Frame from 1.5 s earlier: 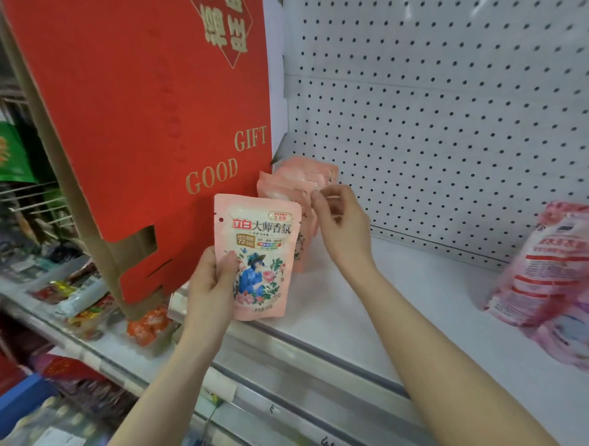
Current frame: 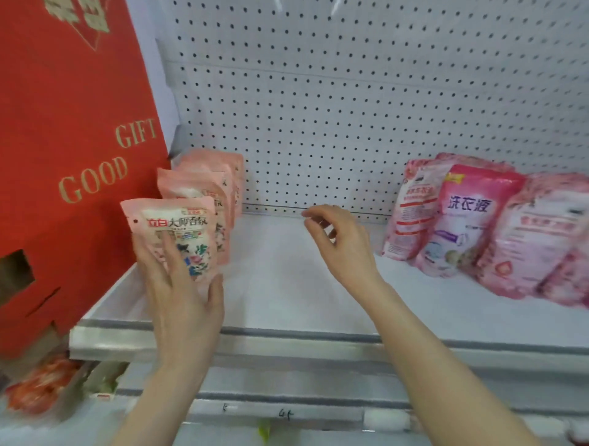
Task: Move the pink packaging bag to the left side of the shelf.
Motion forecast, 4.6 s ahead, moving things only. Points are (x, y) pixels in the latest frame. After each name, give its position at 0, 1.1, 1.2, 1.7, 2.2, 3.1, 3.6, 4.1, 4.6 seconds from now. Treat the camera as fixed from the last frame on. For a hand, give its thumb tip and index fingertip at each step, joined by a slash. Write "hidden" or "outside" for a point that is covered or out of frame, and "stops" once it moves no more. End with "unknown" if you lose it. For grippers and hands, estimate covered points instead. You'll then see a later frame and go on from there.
bright pink detergent pouch: (465, 219) (461, 219) (463, 219) (472, 242) (518, 253) (484, 245) (323, 242) (275, 220) (284, 218)
bright pink detergent pouch: hidden outside outside outside outside outside (441, 240) (310, 185) (298, 169)
left hand: (214, 276)/(160, 230) (413, 229)/(404, 214) (421, 232)/(410, 216) (457, 261)/(436, 238) (498, 268)/(480, 245) (468, 261)/(453, 238) (323, 258)/(314, 238) (276, 242)/(265, 225) (282, 242)/(273, 226)
right hand: (310, 222)/(304, 217) (441, 242)/(447, 235) (440, 244)/(442, 239) (494, 265)/(495, 266) outside outside (429, 233)/(442, 219) (299, 186)/(308, 177) (306, 159)/(318, 154)

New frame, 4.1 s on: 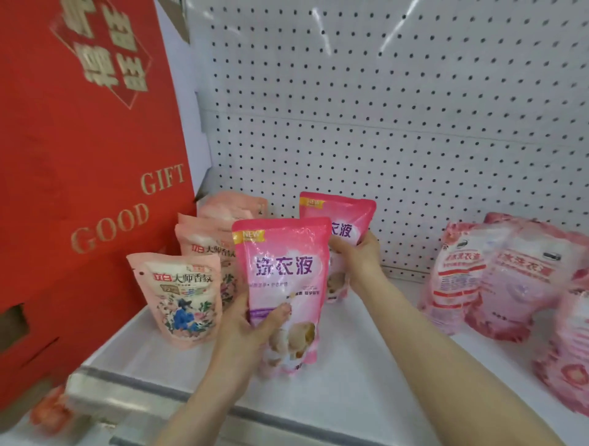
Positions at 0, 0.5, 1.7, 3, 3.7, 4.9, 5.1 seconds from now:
bright pink detergent pouch: (283, 292) (294, 290) (325, 246) hidden hidden (325, 241) (325, 241)
bright pink detergent pouch: (338, 239) (326, 219) (329, 201) stops
left hand: (289, 308)/(279, 286) (297, 306)/(289, 286) (321, 285)/(309, 252) outside outside outside outside
right hand: (326, 239)/(336, 231) (335, 210)/(350, 204) (339, 208)/(337, 194) outside outside outside outside

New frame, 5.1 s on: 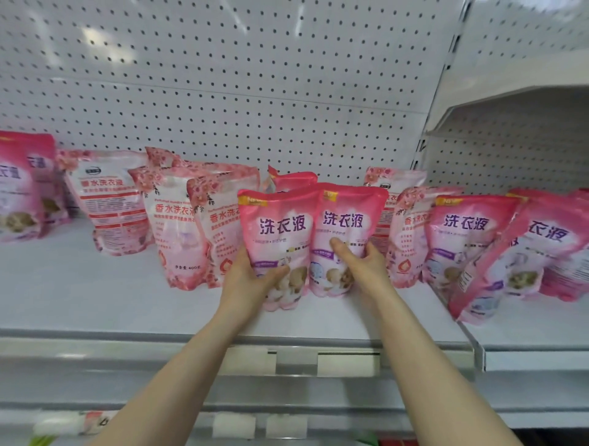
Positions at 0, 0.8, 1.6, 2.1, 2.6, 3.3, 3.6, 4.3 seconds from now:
bright pink detergent pouch: (278, 246) (144, 281) outside outside outside outside outside outside
bright pink detergent pouch: (342, 239) (267, 256) (15, 250) outside outside outside outside outside
left hand: (287, 268)/(268, 244) (174, 304)/(140, 270) outside outside outside outside outside outside
right hand: (329, 244)/(341, 237) (262, 259)/(285, 235) outside/(36, 213) outside outside outside outside outside

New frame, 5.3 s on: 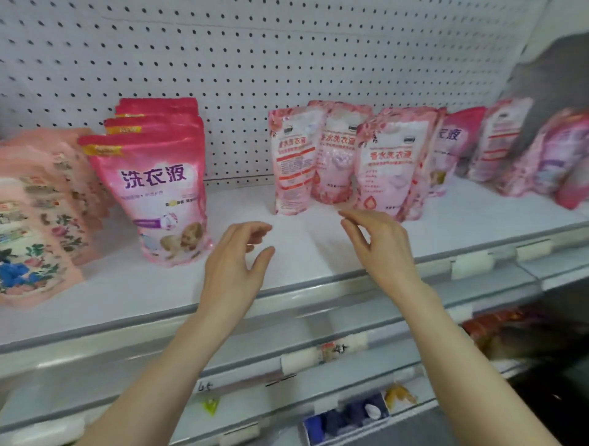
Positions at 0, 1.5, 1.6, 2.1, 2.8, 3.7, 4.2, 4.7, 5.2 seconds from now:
bright pink detergent pouch: hidden outside outside (541, 171) (523, 170) (401, 248) (242, 255) (157, 219) (158, 215)
bright pink detergent pouch: (561, 156) (561, 156) (561, 156) (558, 153) outside (470, 194) (326, 191) (256, 182) (235, 163)
left hand: (269, 251)/(268, 230) outside outside (543, 159)/(547, 158) (552, 171)/(533, 168) (436, 251)/(396, 236) (281, 252)/(219, 237) (191, 224)/(129, 204) (182, 227)/(135, 202)
right hand: (347, 223)/(343, 215) outside outside (562, 150)/(560, 147) outside (478, 192)/(465, 180) (325, 183)/(322, 174) (250, 151)/(257, 133) (224, 114)/(218, 110)

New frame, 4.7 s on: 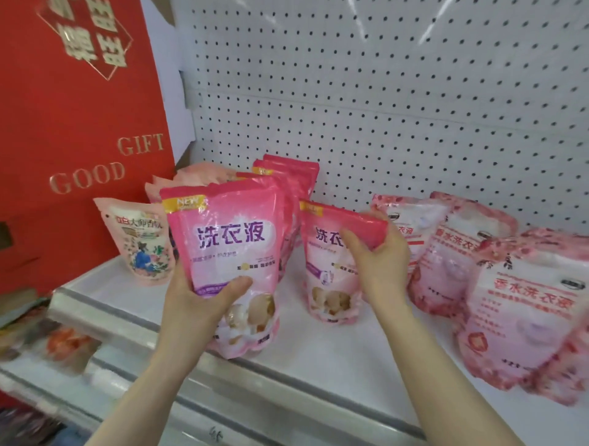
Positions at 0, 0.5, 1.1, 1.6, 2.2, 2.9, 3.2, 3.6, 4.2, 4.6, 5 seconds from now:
bright pink detergent pouch: (258, 182) (258, 182) (258, 182) (258, 182) (258, 182) (253, 193) (255, 194) (265, 242) stops
bright pink detergent pouch: (230, 267) (231, 260) (232, 266) (248, 276) (226, 267) stops
bright pink detergent pouch: (336, 262) (330, 232) (343, 217) stops
pale pink floral detergent pouch: (456, 253) (456, 253) (456, 253) (456, 253) (456, 253) (456, 253) (456, 253) (456, 253) (461, 269) (488, 280) (420, 303)
pale pink floral detergent pouch: (520, 313) (520, 313) (520, 313) (520, 313) (520, 313) (520, 313) (520, 313) (520, 313) (544, 314) outside outside
pale pink floral detergent pouch: hidden hidden hidden hidden hidden hidden hidden hidden hidden (522, 279) (519, 294)
pale pink floral detergent pouch: (566, 363) (566, 363) (566, 363) (566, 363) (566, 363) (566, 363) (566, 363) (566, 363) outside outside outside
left hand: (248, 285)/(217, 246) (244, 282)/(223, 245) (246, 290)/(226, 252) (258, 303)/(245, 264) (233, 327)/(210, 268) (231, 331)/(206, 261) (230, 325)/(202, 260) (285, 338)/(281, 297) (473, 221)/(488, 191) (512, 231)/(501, 226) (430, 230)/(425, 226)
right hand: (341, 231)/(353, 217) (337, 187)/(332, 182) (361, 176)/(342, 172) (259, 215)/(260, 215) (238, 203)/(238, 213) (282, 194)/(292, 206) (288, 196)/(295, 213) (441, 270)/(439, 244) (564, 258)/(566, 241) outside (524, 228)/(528, 207)

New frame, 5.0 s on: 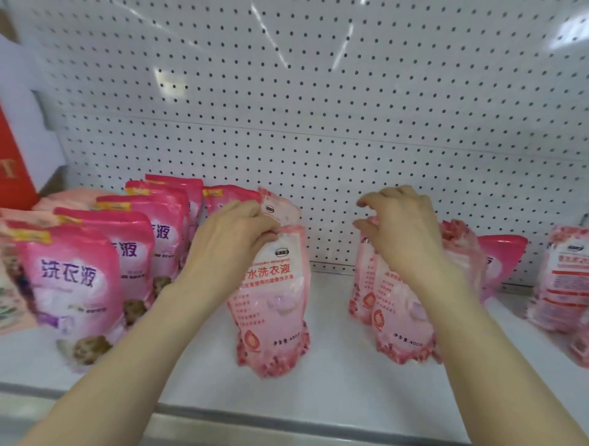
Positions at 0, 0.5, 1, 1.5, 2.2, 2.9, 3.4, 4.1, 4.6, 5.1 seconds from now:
pale pink floral detergent pouch: (279, 210) (292, 239) (297, 256) (311, 239) (312, 198) stops
pale pink floral detergent pouch: (271, 299) (236, 283) (231, 281) (236, 282) (300, 261) (316, 256) (315, 254) (315, 254) (312, 211) (322, 215)
pale pink floral detergent pouch: (405, 308) (405, 308) (405, 308) (405, 308) (405, 308) (405, 308) (381, 306) (320, 279) (313, 275) (313, 278)
pale pink floral detergent pouch: (366, 280) (366, 280) (366, 280) (366, 280) (366, 280) (366, 280) (366, 280) (366, 280) (366, 280) (391, 276)
left hand: (275, 230)/(276, 227) (233, 234)/(236, 212) (229, 251)/(186, 205) (229, 277)/(215, 252) (293, 296)/(283, 269) (305, 286)/(292, 274) (369, 346)/(347, 297) (315, 325)/(297, 284) (305, 326)/(292, 283) (308, 319)/(291, 283)
right hand: (358, 220)/(362, 202) (318, 203)/(300, 196) (313, 216)/(308, 209) (317, 199)/(324, 199) (312, 218)/(321, 221) (423, 210)/(425, 222) (380, 245)/(379, 244) (329, 194)/(329, 188) (318, 205)/(345, 214) (390, 228)/(391, 235)

